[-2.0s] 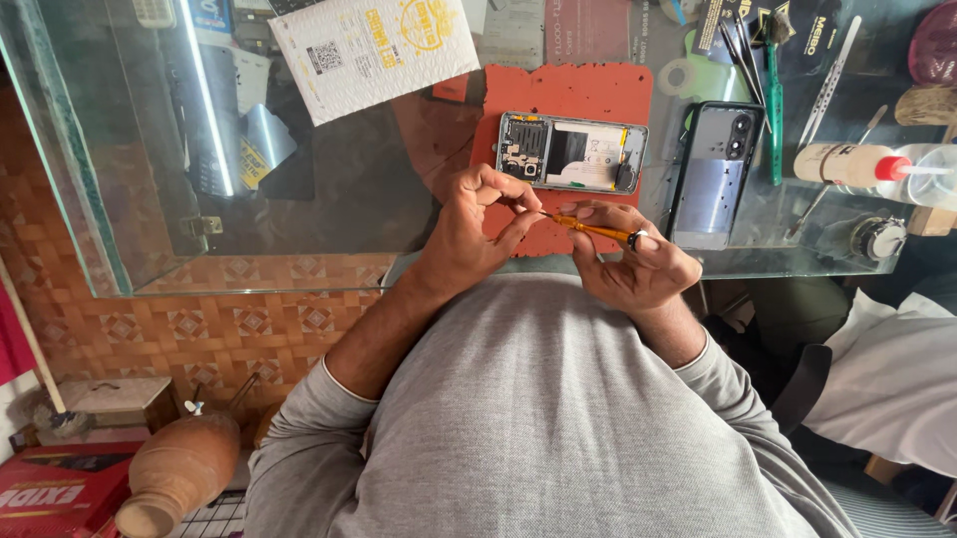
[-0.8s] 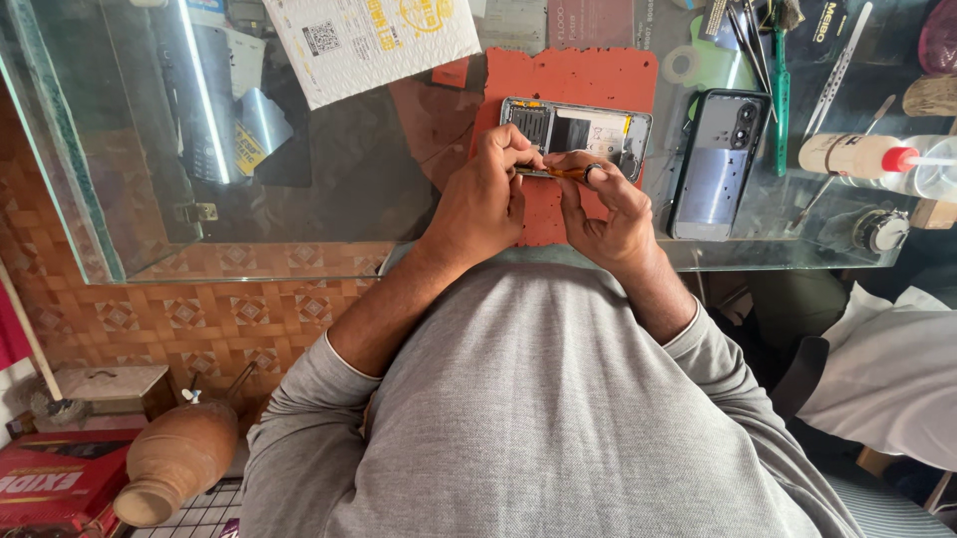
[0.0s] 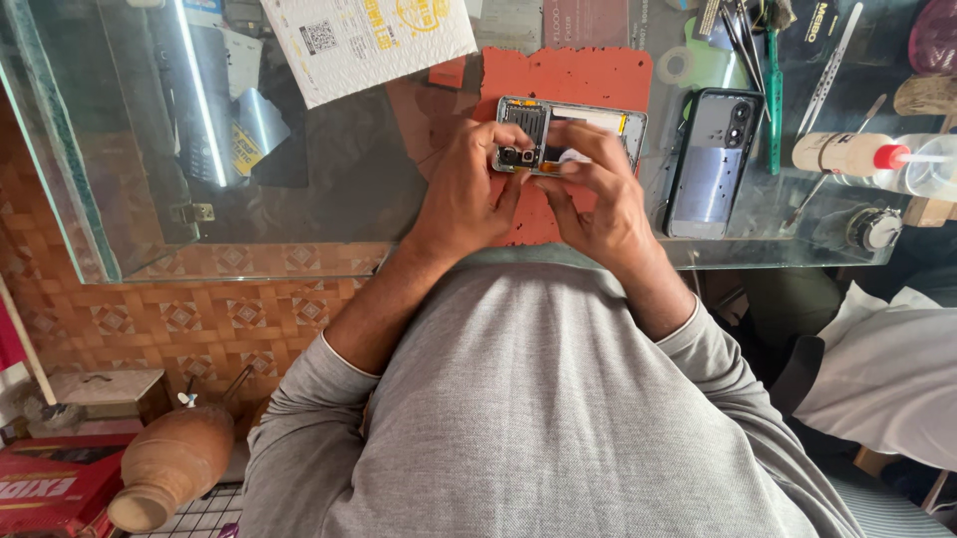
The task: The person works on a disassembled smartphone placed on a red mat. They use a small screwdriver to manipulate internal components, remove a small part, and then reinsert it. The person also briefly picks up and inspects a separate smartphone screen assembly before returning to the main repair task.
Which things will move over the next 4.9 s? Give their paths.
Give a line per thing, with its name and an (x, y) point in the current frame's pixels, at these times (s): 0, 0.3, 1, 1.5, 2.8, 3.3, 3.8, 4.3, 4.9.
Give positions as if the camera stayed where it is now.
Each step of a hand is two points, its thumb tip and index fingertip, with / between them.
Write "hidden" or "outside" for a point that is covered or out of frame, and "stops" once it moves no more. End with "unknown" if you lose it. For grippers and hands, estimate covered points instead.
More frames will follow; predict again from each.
orange precision screwdriver: (556, 169) (549, 166) (554, 171) (561, 170) (683, 197) (663, 180) (603, 191) (667, 175) (678, 168)
left hand: (528, 174)/(510, 131) (534, 178)/(506, 99) (540, 178)/(507, 91) (540, 173)/(511, 88) (542, 179)/(523, 105) (575, 224)/(568, 206) (560, 226)/(575, 205) (566, 197)/(563, 195) (592, 184)/(586, 177)
right hand: (548, 177)/(581, 162) (538, 181)/(564, 157) (535, 177)/(580, 167) (535, 177)/(578, 169) (685, 204)/(693, 192) (654, 192)/(667, 177) (582, 202)/(578, 204) (653, 188)/(657, 175) (638, 174)/(729, 168)

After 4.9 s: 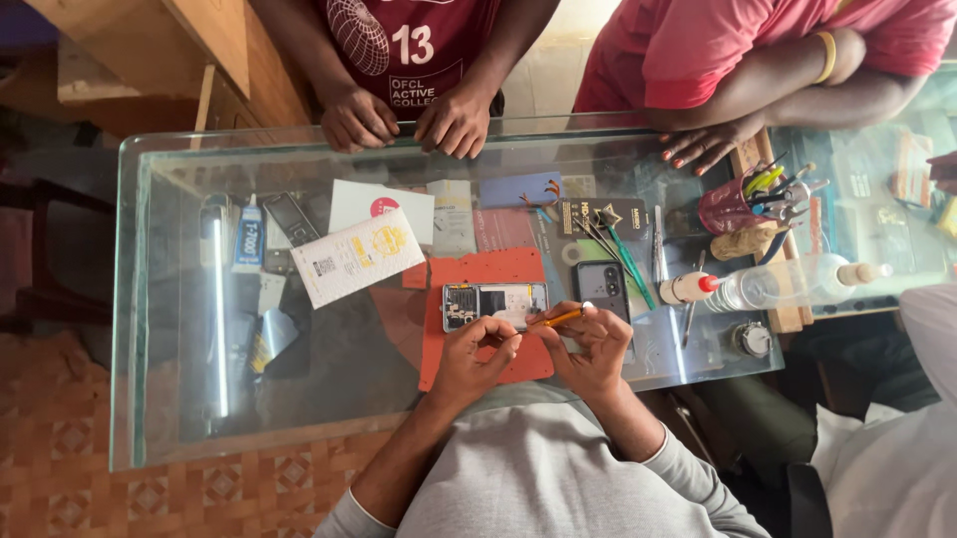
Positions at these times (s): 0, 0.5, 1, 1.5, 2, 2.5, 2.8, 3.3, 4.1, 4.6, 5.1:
orange precision screwdriver: (561, 317) (519, 329) (507, 324) (497, 311) (479, 292) stops
left hand: (517, 340)/(512, 336) (496, 339)/(488, 329) (490, 332)/(484, 322) (481, 315)/(473, 309) (447, 323)/(464, 298) (449, 323)/(465, 297) (458, 320)/(462, 290) (479, 332)/(458, 273) (481, 331)/(456, 272) (477, 330)/(446, 271) (479, 328)/(457, 272)
right hand: (542, 327)/(584, 310) (509, 335)/(530, 325) (498, 332)/(514, 321) (499, 315)/(510, 299) (487, 297)/(489, 284) (486, 296)/(489, 283) (481, 300)/(485, 284) (465, 301)/(481, 283) (468, 297)/(487, 272) (466, 299)/(484, 276) (470, 296)/(484, 281)

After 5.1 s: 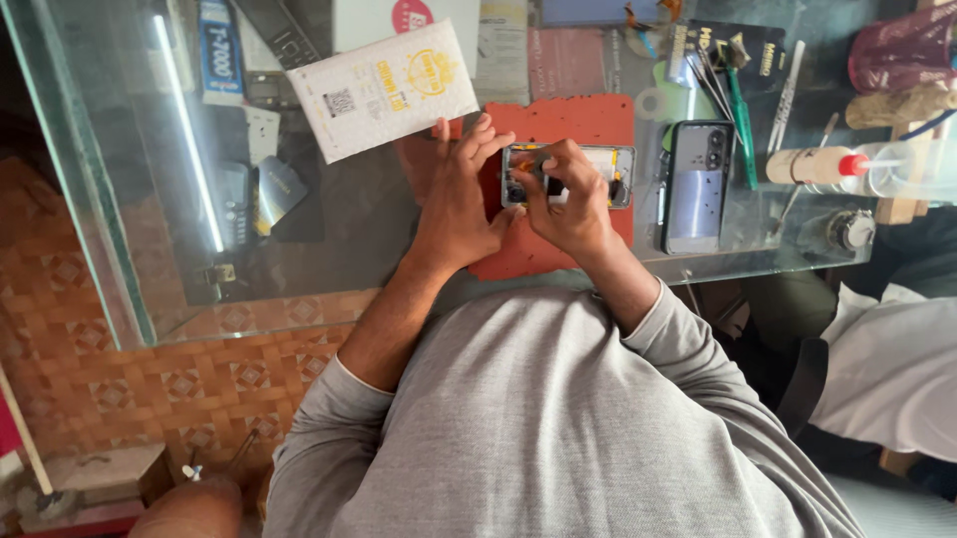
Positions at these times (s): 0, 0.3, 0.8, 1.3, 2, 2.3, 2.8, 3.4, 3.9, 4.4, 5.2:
orange precision screwdriver: (534, 167) (680, 129) (701, 165) (647, 184) (548, 228) (595, 188) (638, 202) (603, 230) (588, 212) (571, 142) (566, 146)
left hand: (522, 209)/(507, 135) (523, 206)/(501, 134) (522, 206)/(503, 135) (551, 213)/(543, 188) (499, 235)/(497, 226) (508, 240)/(508, 233) (525, 221)/(515, 218) (543, 223)/(518, 199) (545, 202)/(522, 177) (522, 172)/(535, 127) (523, 173)/(528, 127)
right hand: (520, 170)/(550, 156) (674, 156)/(710, 121) (697, 168)/(702, 163) (635, 188)/(642, 191) (550, 234)/(540, 218) (596, 212)/(581, 200) (615, 208)/(665, 174) (583, 233)/(647, 235) (576, 210)/(617, 216) (570, 152)/(604, 134) (554, 152)/(589, 134)

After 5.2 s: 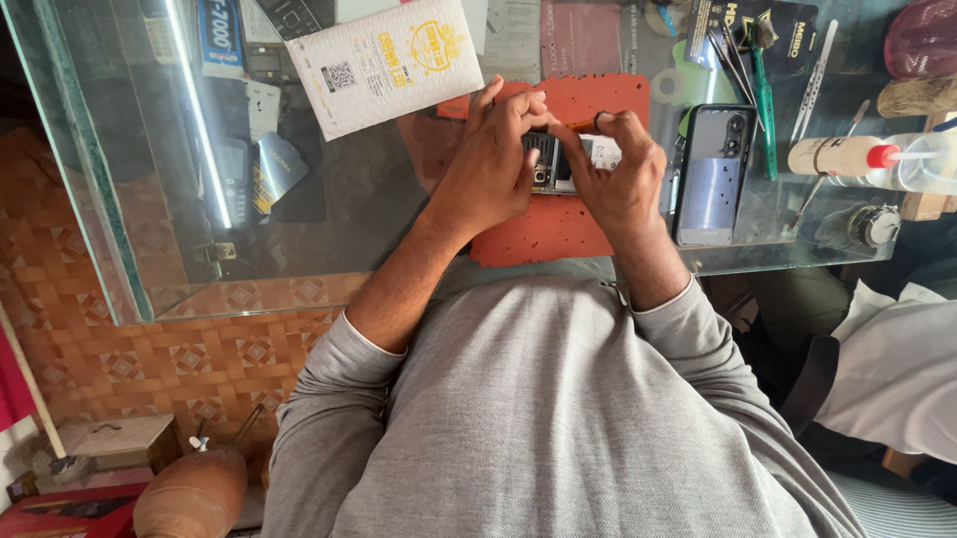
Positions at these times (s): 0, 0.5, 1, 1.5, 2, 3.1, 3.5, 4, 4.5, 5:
orange precision screwdriver: (580, 126) (586, 115) (581, 120) (588, 112) (688, 136) (662, 185) (609, 210) (597, 213) (587, 173) (581, 156)
left hand: (534, 154)/(541, 104) (555, 203)/(527, 101) (555, 201)/(528, 102) (510, 226)/(506, 222) (508, 239)/(505, 234) (531, 209)/(523, 200) (546, 208)/(526, 179) (546, 209)/(525, 183) (543, 180)/(534, 148) (525, 165)/(542, 144)
right hand: (567, 132)/(605, 112) (564, 128)/(611, 100) (562, 124)/(606, 100) (574, 124)/(614, 98) (650, 134)/(735, 135) (633, 189)/(715, 189) (587, 214)/(661, 213) (573, 221)/(641, 212) (578, 180)/(615, 167) (575, 165)/(602, 149)

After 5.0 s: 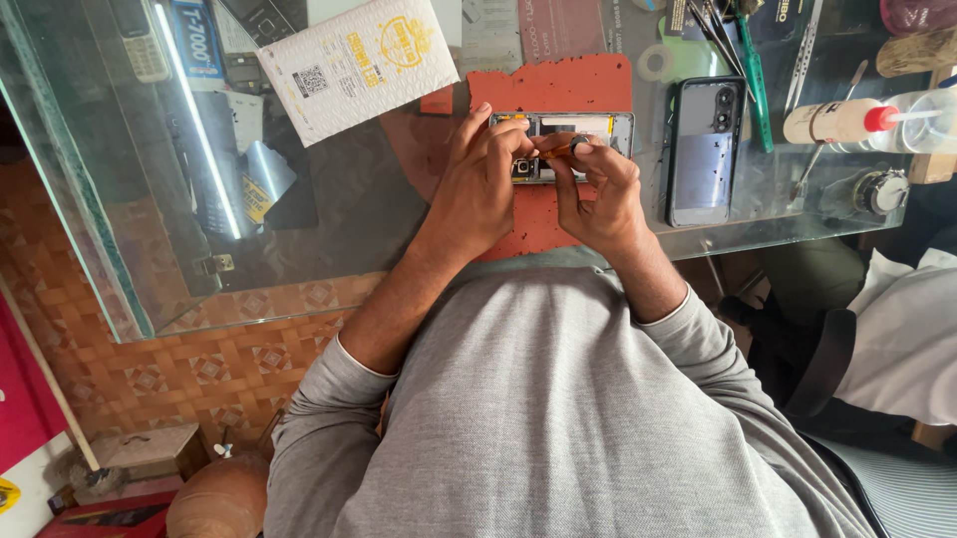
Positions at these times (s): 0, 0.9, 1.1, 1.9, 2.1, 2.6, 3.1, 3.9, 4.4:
orange precision screwdriver: (559, 149) (550, 149) (554, 149) (556, 152) (557, 144) (756, 142) (725, 134) (592, 204) (657, 170)
left hand: (507, 162)/(520, 140) (539, 191)/(505, 109) (540, 191)/(497, 111) (539, 192)/(488, 101) (541, 191)/(493, 101) (533, 180)/(499, 99) (536, 179)/(504, 102) (541, 204)/(533, 193) (562, 214)/(558, 210)
right hand: (557, 158)/(578, 142) (525, 157)/(573, 134) (527, 156)/(569, 137) (529, 159)/(576, 139) (545, 148)/(584, 129) (742, 141)/(752, 139) (715, 138)/(726, 139) (588, 209)/(582, 193) (657, 195)/(644, 174)

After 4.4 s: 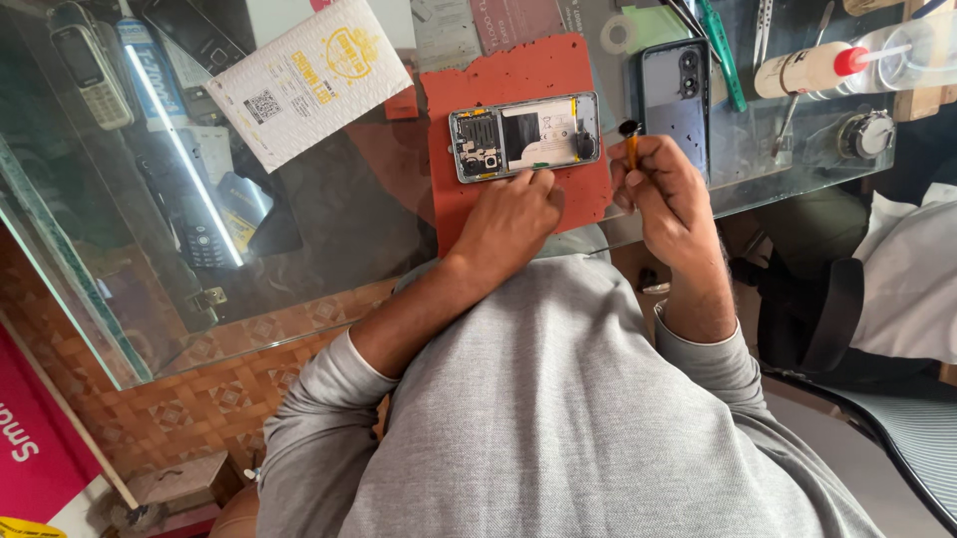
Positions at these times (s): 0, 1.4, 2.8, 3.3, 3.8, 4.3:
orange precision screwdriver: (631, 151) (622, 197) (623, 95) (621, 88) (613, 85) (609, 85)
left hand: (545, 207)/(541, 204) (544, 199)/(514, 172) (550, 118)/(584, 78) (580, 171)/(571, 106) (578, 174)/(572, 113) (575, 177)/(569, 118)
right hand: (635, 177)/(618, 158) (598, 200)/(679, 202) (614, 109)/(660, 88) (605, 100)/(653, 76) (594, 102)/(643, 76) (590, 99)/(644, 72)

